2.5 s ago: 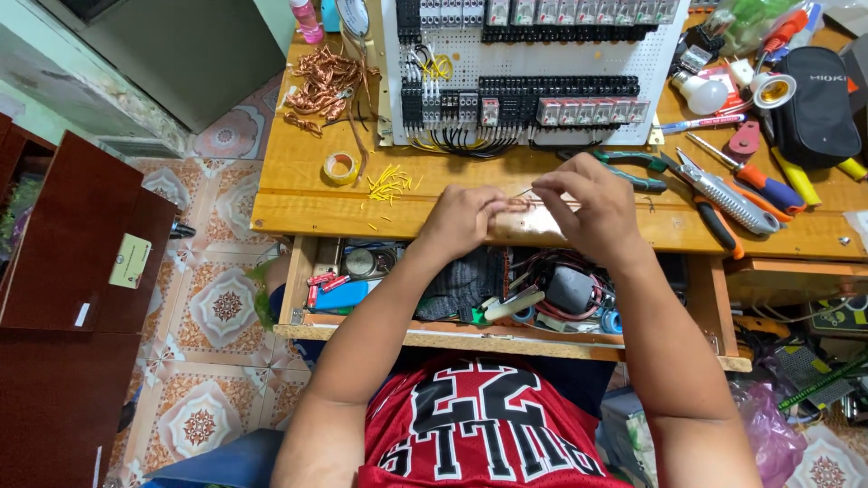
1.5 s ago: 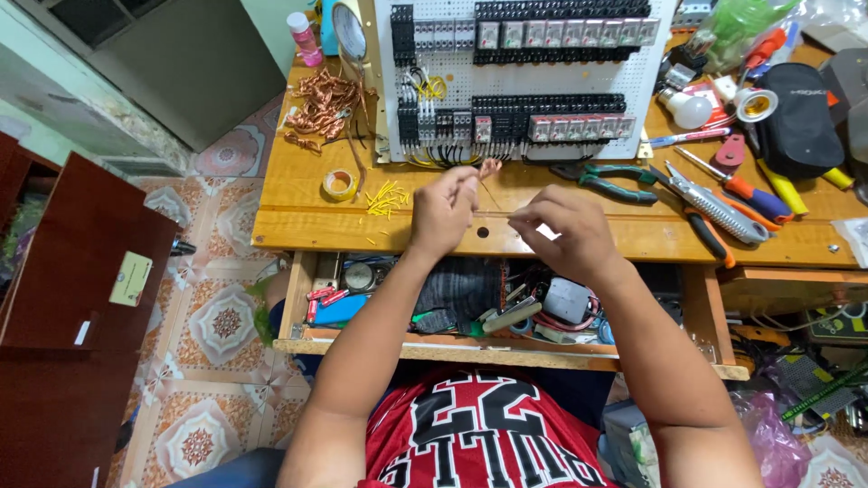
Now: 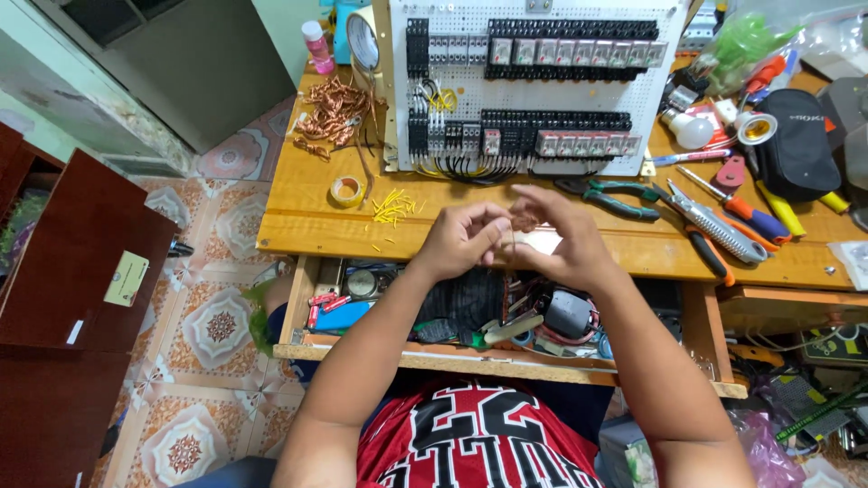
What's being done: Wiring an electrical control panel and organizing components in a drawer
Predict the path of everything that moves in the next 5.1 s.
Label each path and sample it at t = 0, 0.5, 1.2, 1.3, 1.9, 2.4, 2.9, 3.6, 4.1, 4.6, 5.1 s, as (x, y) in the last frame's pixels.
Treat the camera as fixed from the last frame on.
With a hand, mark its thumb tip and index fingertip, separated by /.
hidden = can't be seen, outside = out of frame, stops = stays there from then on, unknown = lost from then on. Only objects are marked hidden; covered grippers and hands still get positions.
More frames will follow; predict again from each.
small coiled copper wire bundle: (521, 221) (523, 225) (512, 231) (509, 229) (514, 250) (493, 197) (529, 254) (533, 263) (495, 196) (513, 225) (528, 257)
left hand: (503, 219)/(510, 218) (503, 223)/(513, 224) (510, 235)/(513, 228) (509, 233)/(511, 225) (511, 249)/(510, 248) (488, 206)/(491, 199) (515, 261)/(524, 202) (522, 261)/(530, 207) (491, 204)/(497, 195) (508, 235)/(513, 215) (518, 254)/(514, 256)
right hand: (507, 246)/(512, 193) (508, 237)/(508, 210) (512, 229)/(513, 227) (511, 228)/(512, 215) (531, 218)/(526, 215) (520, 232)/(523, 233) (534, 220)/(535, 217) (543, 216)/(547, 214) (536, 219)/(538, 218) (528, 223)/(534, 223) (537, 215)/(540, 212)

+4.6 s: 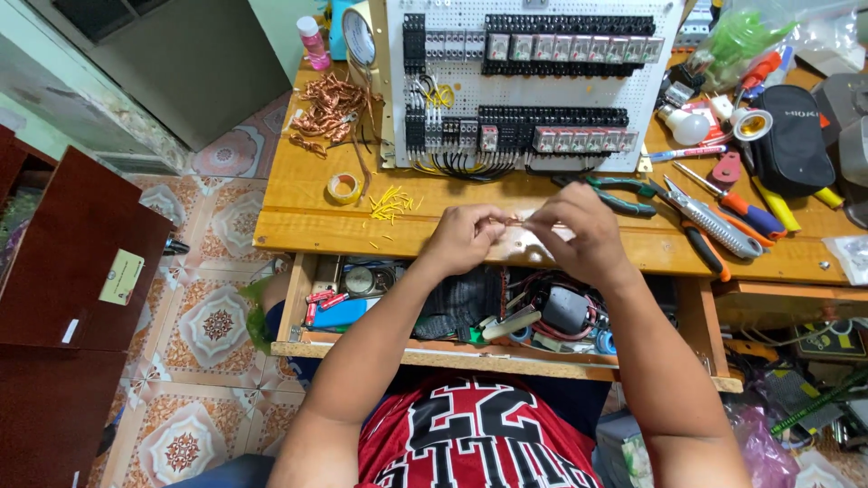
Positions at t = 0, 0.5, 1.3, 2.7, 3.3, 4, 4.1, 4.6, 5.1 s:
small coiled copper wire bundle: (510, 220) (525, 252) (525, 244) (512, 243) (500, 219) (502, 215) stops
left hand: (505, 230)/(510, 210) (515, 249)/(512, 250) (515, 236)/(521, 240) (504, 232)/(505, 239) (497, 223)/(500, 229) (506, 225)/(510, 210) (508, 228)/(512, 209) (510, 219)/(506, 220) (507, 214)/(507, 216)
right hand: (526, 218)/(532, 217) (534, 210)/(537, 207) (528, 211)/(532, 211) (510, 236)/(512, 233) (513, 224)/(506, 228) (515, 221)/(515, 210) (517, 221)/(517, 211) (515, 218)/(513, 216) (512, 215)/(511, 215)

